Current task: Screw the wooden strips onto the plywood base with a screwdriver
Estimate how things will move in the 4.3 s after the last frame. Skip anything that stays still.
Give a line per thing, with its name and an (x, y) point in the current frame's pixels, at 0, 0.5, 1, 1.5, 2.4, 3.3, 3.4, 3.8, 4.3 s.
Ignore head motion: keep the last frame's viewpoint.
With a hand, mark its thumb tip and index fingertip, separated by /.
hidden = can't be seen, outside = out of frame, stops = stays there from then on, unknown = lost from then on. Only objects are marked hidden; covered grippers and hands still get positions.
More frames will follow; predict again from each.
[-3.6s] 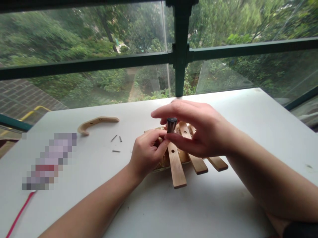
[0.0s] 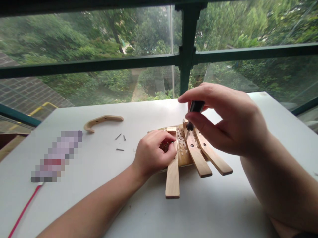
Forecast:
black-handled screwdriver: (195, 111) (183, 114) (177, 115) (178, 114) (178, 114) (187, 112) (184, 116) (179, 119) (182, 121)
curved wooden strip: (173, 169) (171, 167) (170, 163) (175, 162) stops
right hand: (194, 116)/(179, 107) (186, 124)/(174, 123) (173, 128)/(173, 129) (173, 127)/(170, 126) (175, 125)/(171, 125) (187, 122)/(175, 111) (183, 127)/(174, 120) (179, 128)/(170, 119) (188, 130)/(167, 113)

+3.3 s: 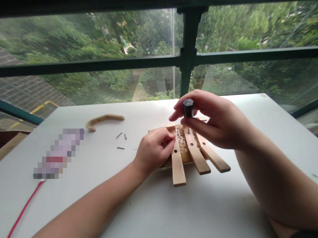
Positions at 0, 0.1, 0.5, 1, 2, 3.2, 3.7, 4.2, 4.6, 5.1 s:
black-handled screwdriver: (188, 111) (185, 115) (180, 117) (183, 119) (197, 105) (202, 120) (201, 119) (196, 118) stops
right hand: (188, 121)/(177, 110) (183, 125)/(175, 119) (180, 127)/(172, 118) (189, 129)/(169, 112) (189, 113)/(190, 109) (209, 126)/(200, 129) (207, 123)/(199, 128) (204, 124)/(193, 122) (199, 122)/(194, 118) (192, 122)/(183, 119)

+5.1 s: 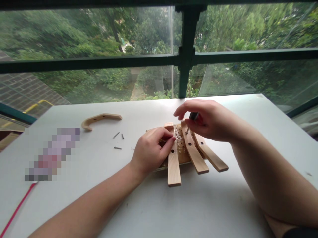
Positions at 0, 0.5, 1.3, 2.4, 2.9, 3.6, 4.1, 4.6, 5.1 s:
black-handled screwdriver: (193, 117) (197, 116) (194, 117) hidden hidden hidden (185, 129) (206, 114) (185, 116)
right hand: (190, 122)/(181, 119) (199, 123)/(194, 120) (196, 122)/(185, 119) (196, 121)/(188, 124) (183, 130)/(169, 129) (185, 135)/(168, 126) (179, 138)/(166, 128) (199, 120)/(190, 119) (187, 126)/(177, 114)

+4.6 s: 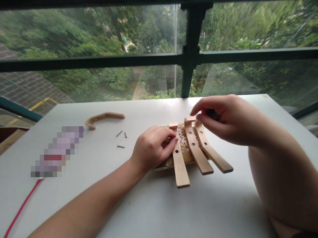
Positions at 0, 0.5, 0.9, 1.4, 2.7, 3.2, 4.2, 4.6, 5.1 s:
black-handled screwdriver: (212, 114) (190, 116) (187, 115) (185, 116) (183, 118) (185, 117) (184, 118) (185, 117) (180, 119)
right hand: (204, 120)/(195, 119) (192, 125)/(183, 114) (188, 124)/(181, 113) (185, 125)/(180, 114) (185, 124)/(178, 120) (187, 124)/(178, 118) (188, 122)/(178, 117) (188, 123)/(178, 118) (184, 128)/(168, 108)

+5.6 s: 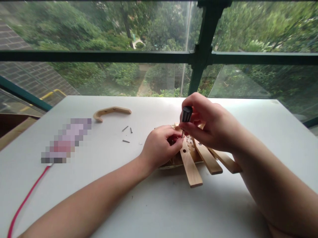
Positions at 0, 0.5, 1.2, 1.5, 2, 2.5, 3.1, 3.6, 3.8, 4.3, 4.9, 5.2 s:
right hand: (186, 128)/(185, 116) (183, 126)/(189, 117) (190, 127)/(189, 121) (184, 125)/(185, 124) (200, 124)/(179, 120) (188, 124)/(180, 120) (178, 122)/(186, 114) (179, 123)/(186, 115) (178, 124)/(186, 115) (193, 124)/(173, 118) (179, 126)/(183, 118) (180, 125)/(185, 118)

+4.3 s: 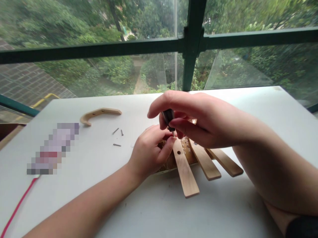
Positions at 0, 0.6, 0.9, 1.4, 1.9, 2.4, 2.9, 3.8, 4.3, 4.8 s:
right hand: (182, 125)/(154, 120) (166, 129)/(169, 119) (167, 127)/(170, 119) (174, 129)/(149, 116) (173, 126)/(170, 116) (169, 128)/(172, 118) (182, 127)/(154, 120) (169, 129)/(170, 120) (170, 131)/(160, 117) (171, 131)/(165, 123)

